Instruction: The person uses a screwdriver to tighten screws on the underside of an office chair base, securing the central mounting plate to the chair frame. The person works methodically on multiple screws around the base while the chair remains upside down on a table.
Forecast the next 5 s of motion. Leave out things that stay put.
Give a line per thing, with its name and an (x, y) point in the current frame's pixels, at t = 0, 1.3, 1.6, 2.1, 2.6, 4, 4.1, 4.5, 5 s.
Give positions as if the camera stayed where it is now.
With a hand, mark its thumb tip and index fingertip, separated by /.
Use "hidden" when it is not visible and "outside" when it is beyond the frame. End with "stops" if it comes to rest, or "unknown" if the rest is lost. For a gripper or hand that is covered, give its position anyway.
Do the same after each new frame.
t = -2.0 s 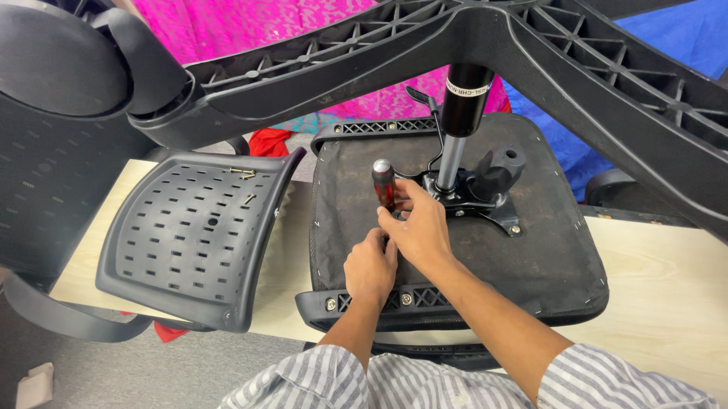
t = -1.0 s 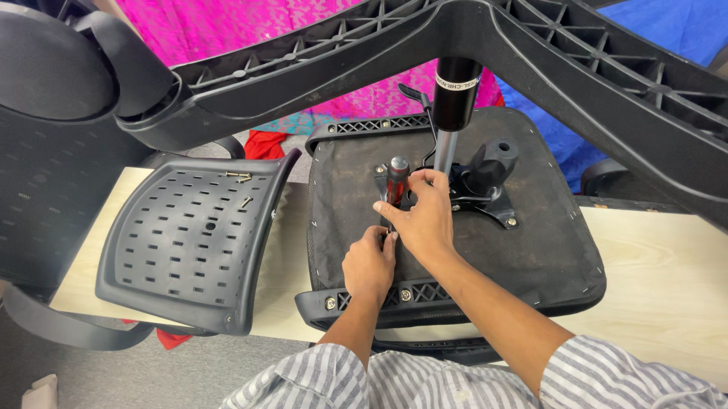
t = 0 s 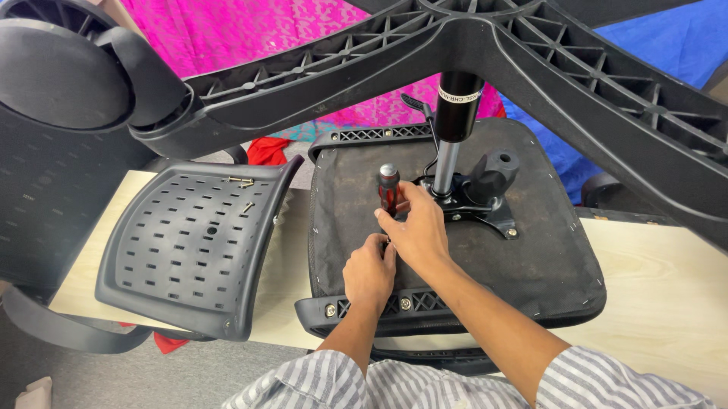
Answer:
red and black screwdriver: (388, 199) (381, 201) (393, 196) (385, 201) (387, 201) (392, 196) (393, 197) (380, 204) (375, 207)
right hand: (381, 214)/(389, 193) (376, 219)/(391, 182) (385, 215)/(391, 189) (373, 216)/(388, 199) (379, 218)/(387, 205) (387, 215)/(392, 197) (383, 213)/(390, 200) (373, 219)/(383, 198) (371, 222)/(378, 205)

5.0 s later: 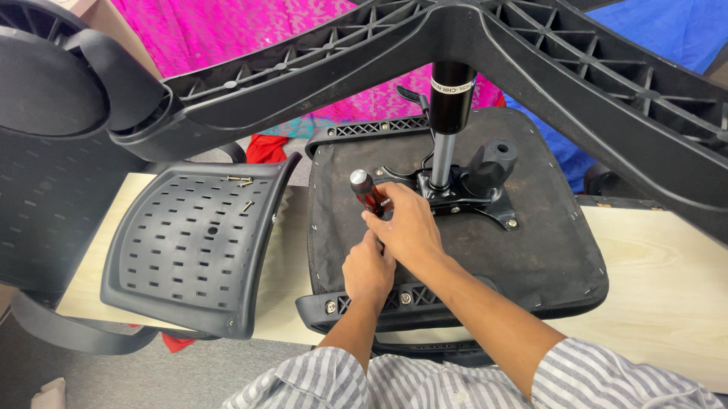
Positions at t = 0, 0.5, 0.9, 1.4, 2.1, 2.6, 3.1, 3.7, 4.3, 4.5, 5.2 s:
red and black screwdriver: (371, 201) (373, 199) (376, 198) (383, 192) (368, 199) (358, 195) (273, 204) (230, 253) (234, 271) (237, 271) (279, 236)
silver metal screw: hidden hidden hidden hidden hidden hidden (275, 243) (225, 290) (232, 304) (230, 305) (201, 307)
left hand: (390, 243)/(381, 242) (391, 242)/(381, 237) (391, 242)/(380, 235) (391, 241)/(381, 235) (390, 244)/(378, 240) (379, 237)/(364, 239) (289, 241)/(275, 245) (243, 289)/(240, 290) (246, 305)/(244, 302) (245, 308)/(242, 301) (262, 243)/(260, 231)
right hand: (367, 216)/(374, 199) (368, 215)/(374, 196) (369, 212)/(377, 196) (380, 210)/(383, 183) (366, 215)/(371, 187) (355, 212)/(361, 192) (265, 219)/(270, 202) (219, 266)/(229, 243) (226, 280)/(237, 264) (229, 281)/(239, 265) (266, 245)/(282, 240)

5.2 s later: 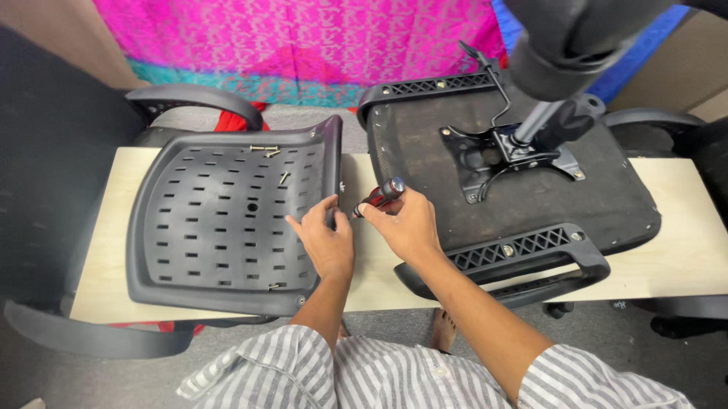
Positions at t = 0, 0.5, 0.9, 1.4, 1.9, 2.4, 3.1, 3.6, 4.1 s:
red and black screwdriver: (375, 200) (503, 167) (605, 151) (614, 145) (620, 146) (637, 121) (623, 116) stops
black five-arm wheeled chair base: (591, 34) (591, 34) (591, 34) outside outside outside outside stops
left hand: (339, 210)/(335, 198) (436, 207)/(436, 189) (559, 108)/(480, 69) outside outside/(587, 6) (630, 24)/(607, 16) (550, 166)/(537, 169) (550, 166)/(541, 161) (543, 177)/(544, 159)
right hand: (366, 210)/(376, 205) (485, 166)/(498, 160) (591, 149)/(604, 140) (600, 148)/(608, 138) (605, 151)/(630, 127) (621, 128)/(655, 87) (611, 121)/(643, 82) stops

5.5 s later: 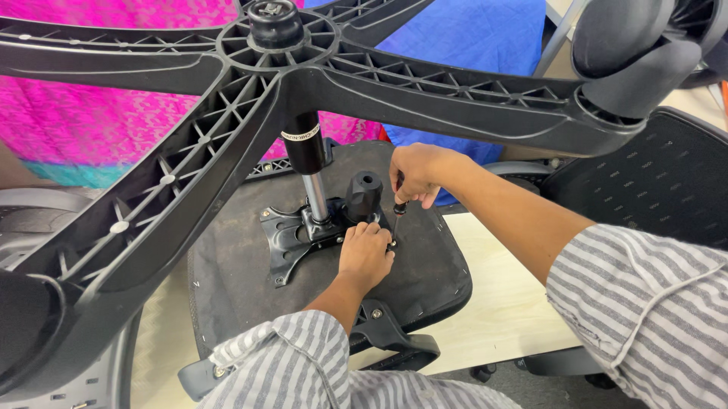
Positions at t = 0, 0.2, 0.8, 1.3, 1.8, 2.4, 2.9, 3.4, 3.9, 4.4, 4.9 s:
red and black screwdriver: (399, 200) (395, 197) (400, 203) (397, 203) (399, 202) (403, 206) (410, 211) (403, 210) (397, 207) (390, 208) (405, 211)
right hand: (402, 202)/(402, 193) (409, 202)/(395, 198) (393, 196)/(405, 195) (401, 201)/(401, 198) (408, 206)/(401, 201) (394, 202)/(398, 180) (406, 208)/(419, 207) (404, 214)/(416, 200) (402, 217)/(412, 201) (403, 215)/(396, 208) (404, 213)/(415, 215)

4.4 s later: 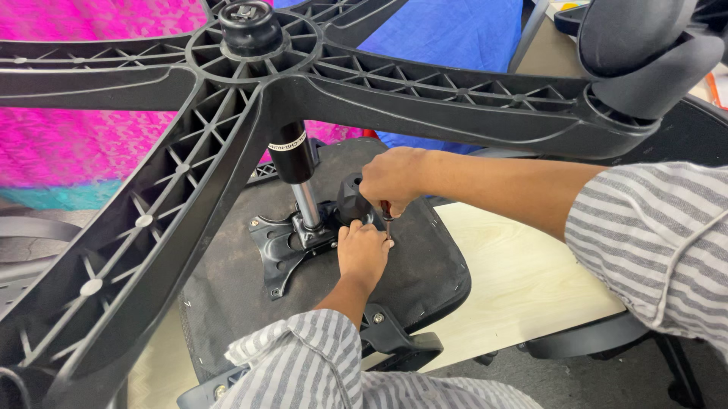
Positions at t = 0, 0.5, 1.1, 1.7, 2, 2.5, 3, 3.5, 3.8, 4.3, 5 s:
red and black screwdriver: (386, 209) (402, 211) (396, 214) (392, 214) (393, 214) (399, 207) (397, 213) (390, 209) (388, 211) (391, 213) (400, 217)
right hand: (400, 215)/(392, 208) (401, 213)/(412, 214) (401, 218)/(419, 205) (405, 214)/(406, 204) (400, 213)/(393, 202) (385, 196)/(403, 199) (400, 210)/(417, 205) (401, 215)/(394, 205) (405, 211)/(394, 211) (404, 219)/(369, 182) (401, 216)/(409, 216)

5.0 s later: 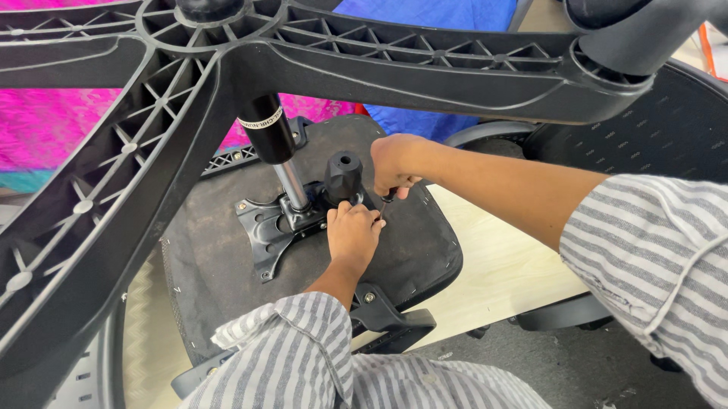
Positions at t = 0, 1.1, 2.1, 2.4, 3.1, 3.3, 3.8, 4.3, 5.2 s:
red and black screwdriver: (389, 193) (375, 192) (377, 173) (381, 177) (375, 181) (377, 182) (376, 176) (380, 178) (384, 172)
right hand: (390, 191)/(399, 191) (369, 187)/(359, 160) (366, 175)/(382, 148) (375, 181)/(379, 152) (362, 177)/(374, 162) (366, 178)/(376, 164) (368, 175)/(376, 153) (366, 177)/(377, 155) (369, 169)/(383, 148)

